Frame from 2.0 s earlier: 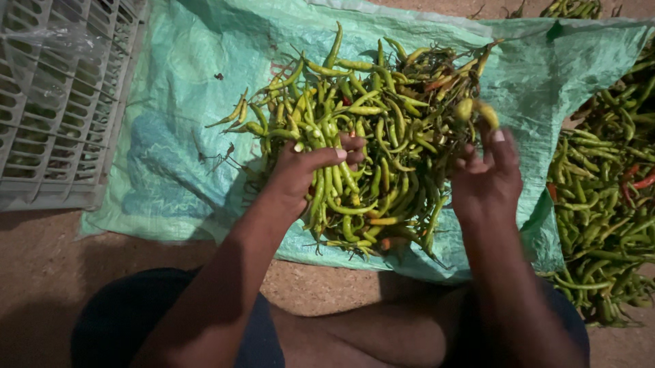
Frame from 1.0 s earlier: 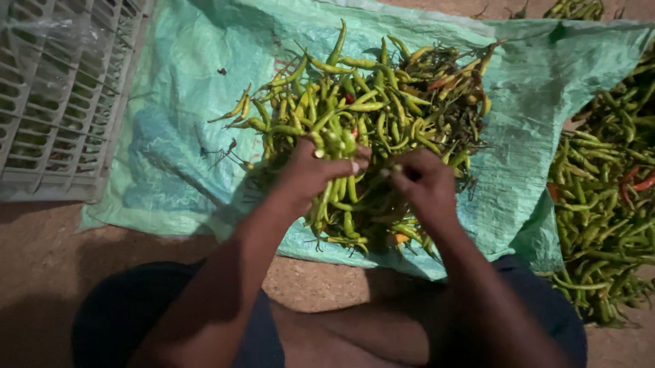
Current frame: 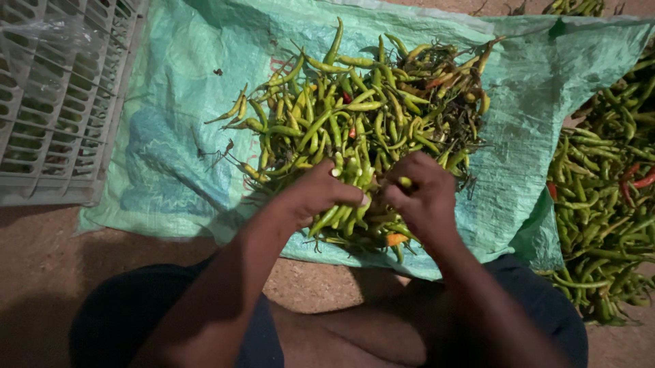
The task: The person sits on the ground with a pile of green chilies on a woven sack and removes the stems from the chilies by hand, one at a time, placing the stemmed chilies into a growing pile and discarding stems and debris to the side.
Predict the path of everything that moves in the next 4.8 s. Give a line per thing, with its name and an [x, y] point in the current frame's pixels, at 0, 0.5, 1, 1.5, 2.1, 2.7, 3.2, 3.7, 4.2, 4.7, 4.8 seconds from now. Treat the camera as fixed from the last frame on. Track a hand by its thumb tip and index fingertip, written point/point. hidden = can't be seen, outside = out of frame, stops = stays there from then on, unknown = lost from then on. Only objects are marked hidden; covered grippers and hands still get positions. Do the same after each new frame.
bunch of green chilies: [346, 194] [344, 191] [343, 191] [330, 183] [334, 181] [331, 178] [342, 198] [344, 194] stops
slender green chili: [404, 183] [439, 153] [385, 204] hidden hidden hidden hidden hidden hidden hidden hidden
long curved green chili: hidden hidden hidden hidden hidden [411, 156] [368, 208] [361, 214] stops
left hand: [363, 199]/[363, 173] [367, 193]/[364, 167] [358, 183]/[362, 168] [351, 168]/[359, 154] [357, 170]/[360, 155] [355, 170]/[364, 150] [368, 193]/[381, 190] [370, 192]/[364, 168] [369, 188]/[363, 164] [371, 194]/[370, 169] [373, 194]/[371, 168]
right hand: [389, 189]/[387, 183] [417, 155]/[416, 149] [388, 176]/[397, 168] [430, 153]/[432, 149] [396, 180]/[402, 171] [468, 155]/[461, 141] [403, 191]/[393, 177] [384, 181]/[384, 182] [392, 178]/[400, 180] [391, 172]/[396, 175] [389, 173]/[400, 178]

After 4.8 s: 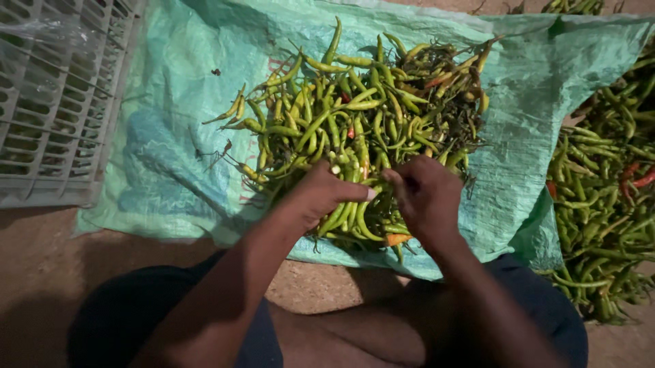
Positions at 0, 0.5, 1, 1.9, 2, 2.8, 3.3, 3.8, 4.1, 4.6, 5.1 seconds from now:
bunch of green chilies: [347, 196] [335, 171] [337, 174] [348, 198] [339, 192] [346, 199] [339, 186] [330, 173] [332, 178] [333, 182] [323, 172]
long curved green chili: [361, 215] [350, 168] [351, 169] hidden hidden hidden hidden hidden hidden hidden hidden
small green chili: hidden hidden hidden [389, 178] [379, 163] [384, 188] [377, 163] hidden hidden hidden hidden
left hand: [372, 194]/[370, 168] [348, 154]/[361, 148] [349, 156]/[354, 141] [361, 199]/[381, 183] [357, 191]/[376, 170] [364, 201]/[381, 184] [357, 182]/[378, 162] [339, 157]/[355, 134] [342, 166]/[365, 144] [339, 172]/[370, 146] [328, 166]/[363, 135]
right hand: [388, 173]/[399, 178] [432, 149]/[443, 133] [396, 163]/[406, 159] [424, 151]/[434, 155] [429, 146]/[439, 150] [427, 176]/[419, 186] [394, 175]/[402, 166] [376, 196]/[373, 182] [392, 178]/[398, 171] [388, 179]/[386, 178] [455, 138]/[432, 157]

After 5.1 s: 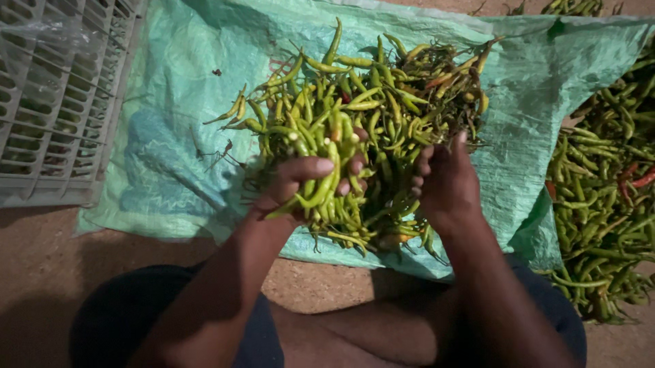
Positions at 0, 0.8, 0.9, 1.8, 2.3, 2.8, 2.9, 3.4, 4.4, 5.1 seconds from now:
bunch of green chilies: [323, 172] [315, 163] [325, 171] [349, 207] [350, 211] [352, 214] [352, 215] [355, 217] [321, 165] [346, 194]
long light green chili: hidden [406, 163] [438, 117] [375, 175] [383, 185] [377, 187] [377, 189] [373, 193] hidden hidden
plump green chili: hidden hidden hidden hidden hidden hidden hidden hidden [384, 160] [402, 182]
left hand: [328, 166]/[363, 135] [319, 152]/[357, 126] [324, 164]/[370, 135] [352, 219]/[388, 189] [356, 223]/[383, 208] [354, 228]/[378, 205] [355, 229]/[375, 205] [362, 236]/[367, 211] [326, 146]/[347, 131] [350, 194]/[379, 186]
right hand: [454, 138]/[431, 157] [437, 159]/[438, 156] [457, 153]/[461, 147] [400, 176]/[397, 154] [409, 177]/[404, 171] [398, 182]/[390, 170] [398, 185]/[389, 174] [389, 184]/[390, 190] [390, 175]/[394, 171] [429, 170]/[420, 179]

